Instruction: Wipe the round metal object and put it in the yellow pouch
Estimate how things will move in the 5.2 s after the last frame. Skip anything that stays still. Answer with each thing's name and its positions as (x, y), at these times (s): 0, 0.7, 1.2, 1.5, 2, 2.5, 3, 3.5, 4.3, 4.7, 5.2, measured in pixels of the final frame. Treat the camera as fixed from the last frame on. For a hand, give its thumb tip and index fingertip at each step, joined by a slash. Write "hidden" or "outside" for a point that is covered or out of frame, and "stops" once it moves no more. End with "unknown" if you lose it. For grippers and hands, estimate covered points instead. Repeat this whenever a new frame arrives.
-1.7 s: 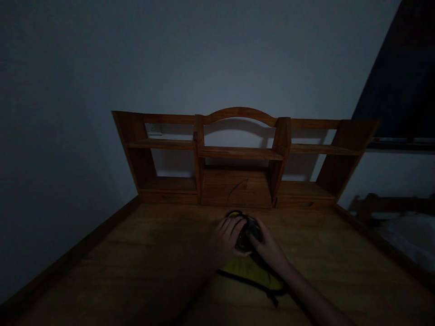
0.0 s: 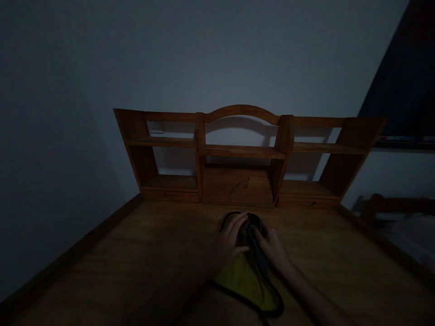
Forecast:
round metal object: (247, 233) (248, 230) (248, 226) (246, 226) (246, 239) (246, 239) (244, 234) (239, 226) stops
yellow and gray cloth pouch with black trim: (247, 272) (245, 262) (245, 260) (245, 261) (247, 264) (248, 265) (247, 264) (244, 261) (243, 261) (238, 259) (238, 259)
left hand: (251, 250)/(248, 215) (242, 239)/(250, 216) (241, 236)/(246, 213) (241, 235)/(246, 212) (254, 257)/(253, 222) (248, 251)/(253, 227) (246, 239)/(250, 223) (244, 232)/(238, 220) (248, 240)/(240, 225) (244, 231)/(238, 222) (245, 235)/(239, 221)
right hand: (254, 226)/(250, 222) (256, 228)/(252, 218) (256, 227)/(253, 215) (254, 227)/(252, 216) (257, 231)/(250, 217) (254, 234)/(248, 222) (254, 235)/(246, 223) (254, 229)/(250, 227) (253, 233)/(250, 226) stops

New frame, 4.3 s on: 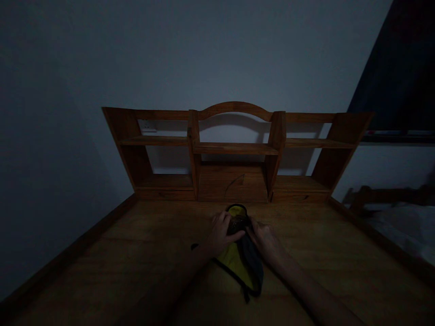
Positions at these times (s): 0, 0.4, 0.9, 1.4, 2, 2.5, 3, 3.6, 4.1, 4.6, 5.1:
left hand: (244, 234)/(236, 221) (239, 226)/(233, 218) (241, 229)/(234, 217) (241, 228)/(234, 218) (240, 227)/(234, 219) (240, 226)/(234, 218) (240, 226)/(234, 218) (247, 239)/(238, 217) (239, 228)/(236, 215) (236, 222)/(236, 219) (238, 226)/(236, 221)
right hand: (249, 228)/(245, 221) (247, 225)/(245, 219) (248, 227)/(245, 215) (248, 228)/(244, 216) (247, 228)/(243, 217) (247, 228)/(243, 216) (246, 228)/(240, 214) (252, 219)/(248, 213) (246, 225)/(245, 213) (247, 223)/(241, 212) (248, 223)/(242, 211)

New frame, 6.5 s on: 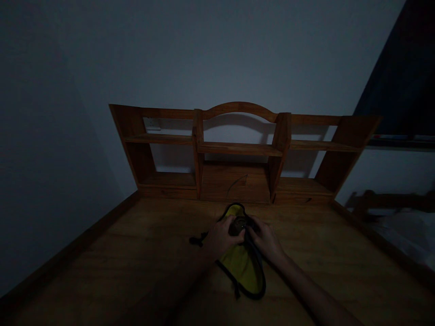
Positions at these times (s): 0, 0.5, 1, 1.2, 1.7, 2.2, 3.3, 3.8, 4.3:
right hand: (250, 227)/(245, 216) (250, 227)/(245, 215) (250, 227)/(245, 215) (250, 228)/(245, 216) (251, 229)/(245, 215) (248, 229)/(246, 223) stops

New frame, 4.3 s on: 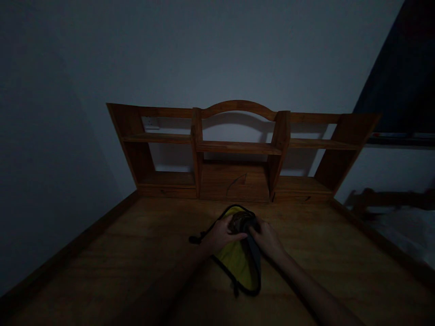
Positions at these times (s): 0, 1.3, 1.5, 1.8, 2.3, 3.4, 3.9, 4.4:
right hand: (252, 227)/(249, 222) (246, 229)/(244, 214) (248, 227)/(245, 212) (249, 225)/(245, 211) (250, 225)/(246, 210) (250, 228)/(246, 214) (250, 227)/(248, 220) (250, 228)/(244, 213)

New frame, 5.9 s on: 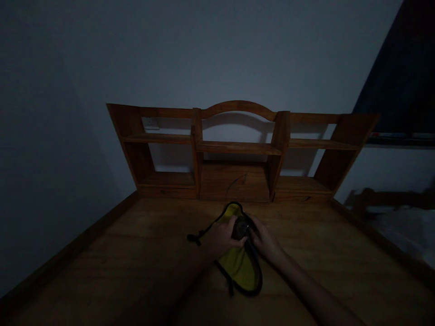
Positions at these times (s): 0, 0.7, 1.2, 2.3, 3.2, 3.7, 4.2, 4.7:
round metal object: (241, 227) (240, 228) (240, 227) (238, 225) (235, 222) (234, 218) stops
left hand: (244, 239)/(239, 219) (244, 238)/(239, 220) (244, 238)/(239, 221) (242, 231)/(239, 217) (232, 214)/(235, 214) (230, 213)/(231, 209) (235, 220)/(231, 213) (235, 217)/(235, 209)

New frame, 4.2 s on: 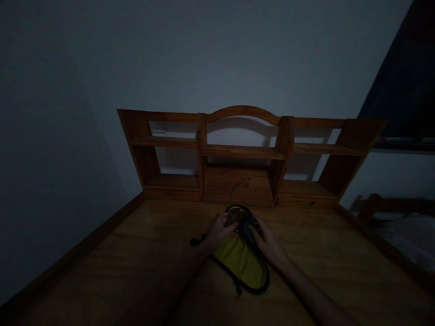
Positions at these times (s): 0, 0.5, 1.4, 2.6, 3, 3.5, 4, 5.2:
round metal object: (237, 220) (238, 221) (236, 224) (237, 224) (239, 226) (239, 232) (242, 232) (242, 225)
right hand: (252, 226)/(250, 214) (251, 227)/(249, 214) (251, 226)/(248, 217) (251, 227)/(249, 218) (251, 225)/(248, 220) (250, 232)/(245, 218) (255, 229)/(250, 226) (255, 225)/(251, 215)

